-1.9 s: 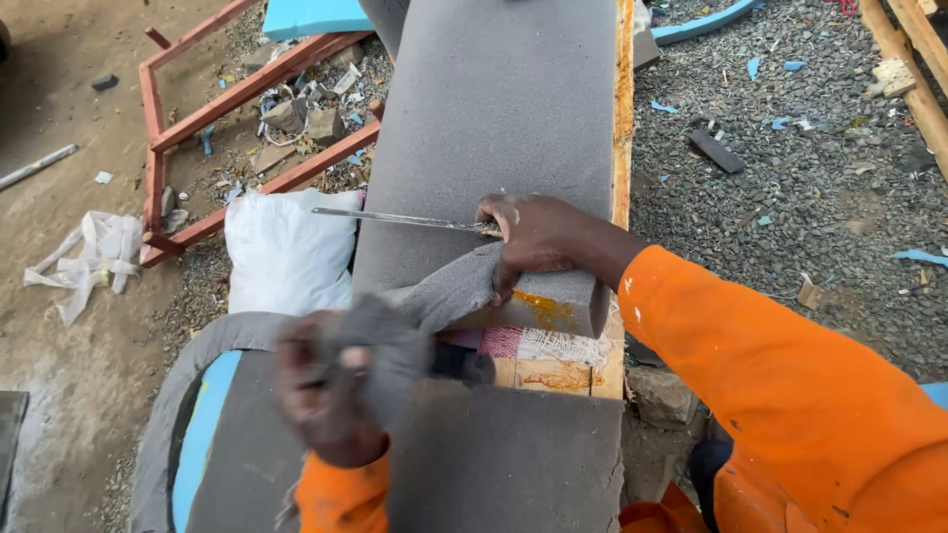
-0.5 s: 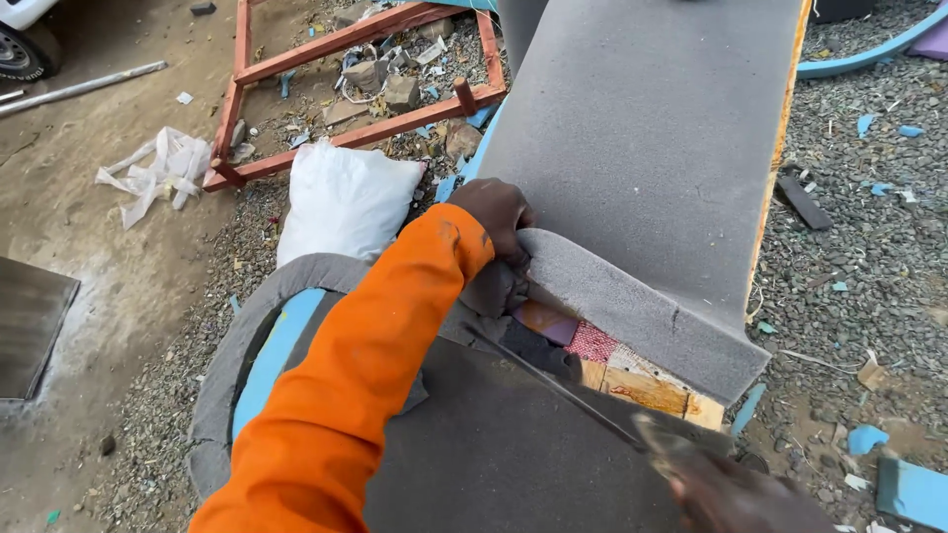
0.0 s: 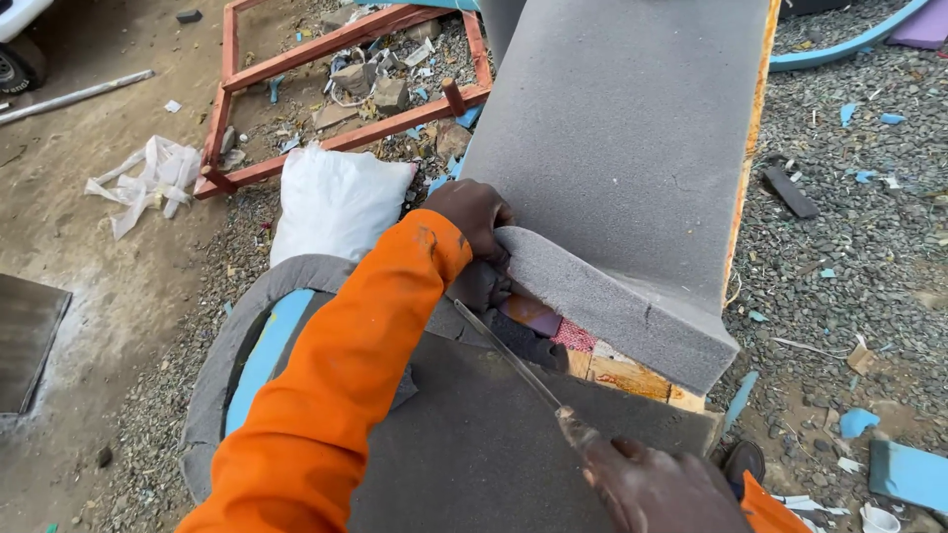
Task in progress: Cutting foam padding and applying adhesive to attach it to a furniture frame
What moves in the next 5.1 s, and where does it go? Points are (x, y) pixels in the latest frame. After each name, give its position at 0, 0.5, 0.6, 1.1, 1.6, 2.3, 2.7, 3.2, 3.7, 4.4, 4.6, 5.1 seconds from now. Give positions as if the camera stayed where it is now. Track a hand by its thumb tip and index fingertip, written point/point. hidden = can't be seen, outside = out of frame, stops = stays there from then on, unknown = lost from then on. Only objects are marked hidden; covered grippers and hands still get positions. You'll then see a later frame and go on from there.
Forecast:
long thin knife: (541, 388) (532, 379) (522, 380) (490, 346) (517, 362) (570, 400) (624, 420) (690, 432) (472, 201) (506, 217) (502, 227) (506, 241)
large grey foam sheet: (615, 178) (614, 184) (614, 185) (612, 182) (613, 188) (604, 192) (600, 192) (601, 193) (606, 179) (607, 155) (604, 159) (616, 173)
left hand: (498, 256)/(509, 233) (495, 256)/(511, 234) (491, 255)/(508, 235) (496, 261)/(507, 234) (494, 265)/(501, 238) (488, 263)/(499, 237) (485, 260)/(497, 236) (497, 256)/(497, 236) (500, 259)/(490, 229) (506, 347)/(470, 340) (509, 345)/(477, 351) (495, 329)/(489, 342)
right hand: (588, 482)/(561, 411) (590, 469)/(546, 398) (569, 468)/(526, 387) (524, 408)/(496, 353) (574, 399)/(524, 355) (634, 455)/(583, 398) (695, 481)/(624, 415) (860, 502)/(797, 420) (507, 299)/(505, 210) (517, 283)/(524, 205) (516, 289)/(519, 214) (526, 281)/(514, 227)

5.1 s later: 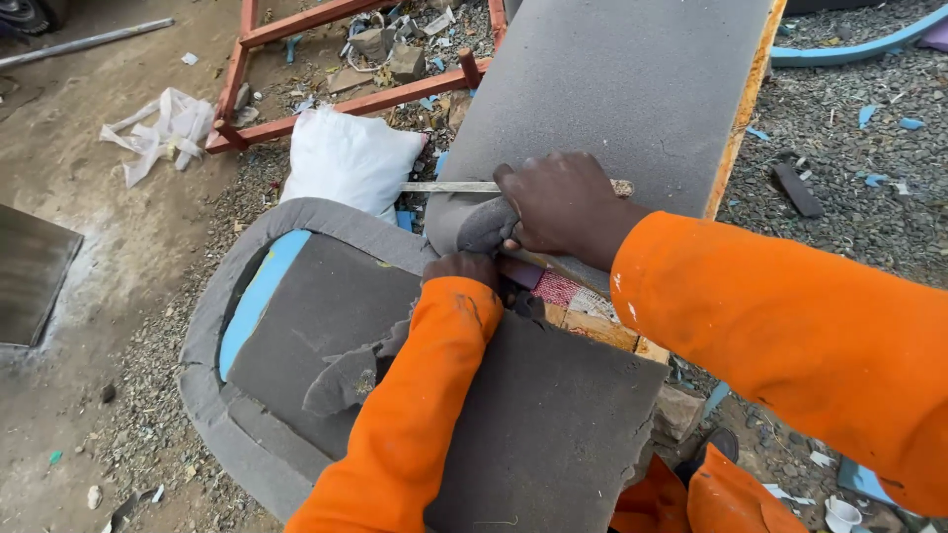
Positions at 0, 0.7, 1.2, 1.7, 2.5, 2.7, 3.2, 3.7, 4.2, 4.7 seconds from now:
long thin knife: (501, 187) (500, 194) (501, 196) (502, 196) (500, 197) (500, 195) (495, 204) (495, 207) (489, 217) (514, 225)
large grey foam sheet: (610, 126) (611, 135) (617, 128) (615, 129) (616, 127) (612, 129) (607, 135) (606, 140) (601, 136) (590, 141)
thin ragged grey foam strip: (518, 303) (513, 302) (466, 282) (522, 285) (536, 294) (540, 293) (515, 291) (496, 307) (289, 291) (314, 267)
left hand: (487, 285)/(480, 296) (474, 286)/(469, 298) (481, 287)/(475, 286) (496, 317)/(500, 280) (469, 275)/(461, 258) (474, 278)/(464, 265) (503, 280)/(488, 272) (463, 306)/(461, 352) (397, 318)/(392, 253) (448, 272)/(471, 181)
right hand: (516, 226)/(510, 175) (512, 241)/(510, 185) (508, 246)/(515, 196) (513, 247)/(515, 190) (520, 242)/(516, 189) (526, 230)/(515, 183) (529, 239)/(508, 189) (528, 246)/(507, 197) (517, 259)/(499, 199) (484, 291)/(520, 215)

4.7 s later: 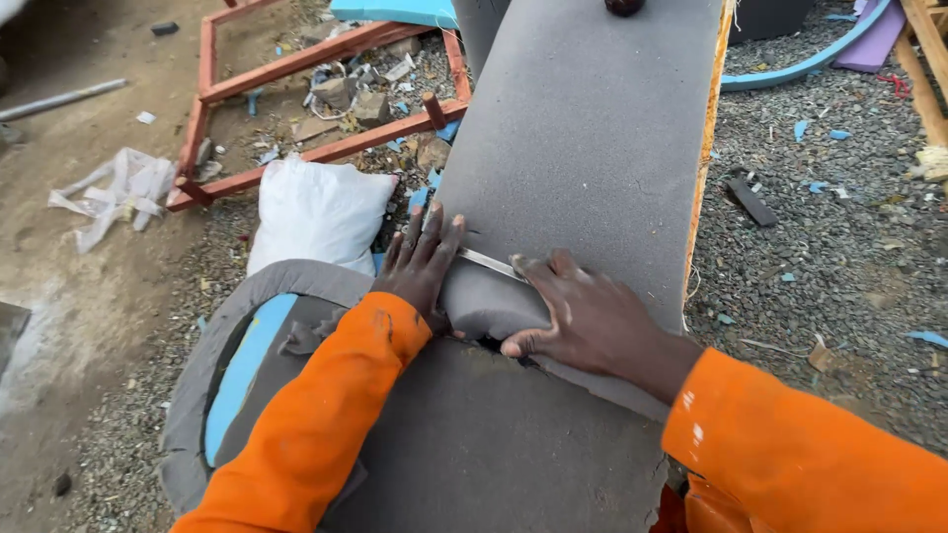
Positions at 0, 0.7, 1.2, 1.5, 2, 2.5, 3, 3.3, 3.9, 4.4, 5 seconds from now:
long thin knife: (518, 274) (536, 298) (586, 288) (558, 283) (636, 311) (623, 306) (629, 322) (631, 283) (638, 305) (740, 294) (484, 237)
large grey foam sheet: (581, 185) (588, 178) (589, 193) (587, 184) (585, 189) (581, 189) (577, 174) (578, 175) (583, 182) (581, 165) (581, 165)
left hand: (448, 320)/(464, 229) (440, 298)/(423, 244) (480, 341)/(479, 234) (502, 281)/(512, 232) (563, 362)/(535, 252) (558, 347)/(590, 258) (592, 367)/(575, 274) (592, 352)/(597, 244) (604, 355)/(554, 262) (488, 323)/(485, 262) (470, 316)/(417, 236)
right hand: (498, 344)/(522, 261) (582, 368)/(565, 303) (594, 364)/(594, 265) (588, 359)/(571, 271) (648, 391)/(657, 297) (653, 379)/(651, 297) (662, 383)/(654, 301) (640, 355)/(656, 266) (662, 353)/(670, 267) (736, 338)/(726, 280) (484, 343)/(489, 232)

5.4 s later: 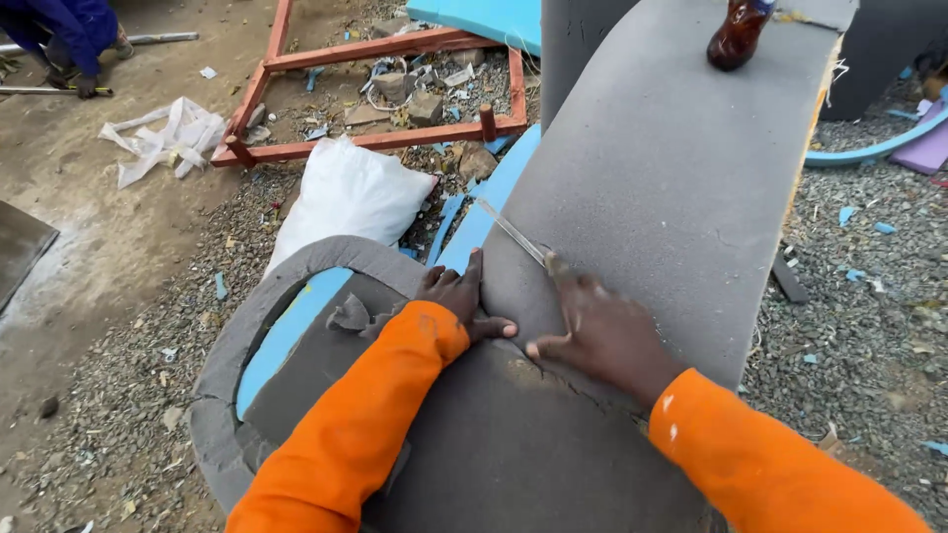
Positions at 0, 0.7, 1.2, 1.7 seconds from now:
long thin knife: (545, 262) (496, 231) (469, 267) (509, 300)
left hand: (517, 331)/(474, 250) (487, 352)/(466, 325) (471, 345)/(471, 334) (509, 332)/(476, 267)
right hand: (524, 348)/(553, 258) (497, 319)/(508, 237) (483, 310)/(474, 272) (528, 353)/(524, 266)

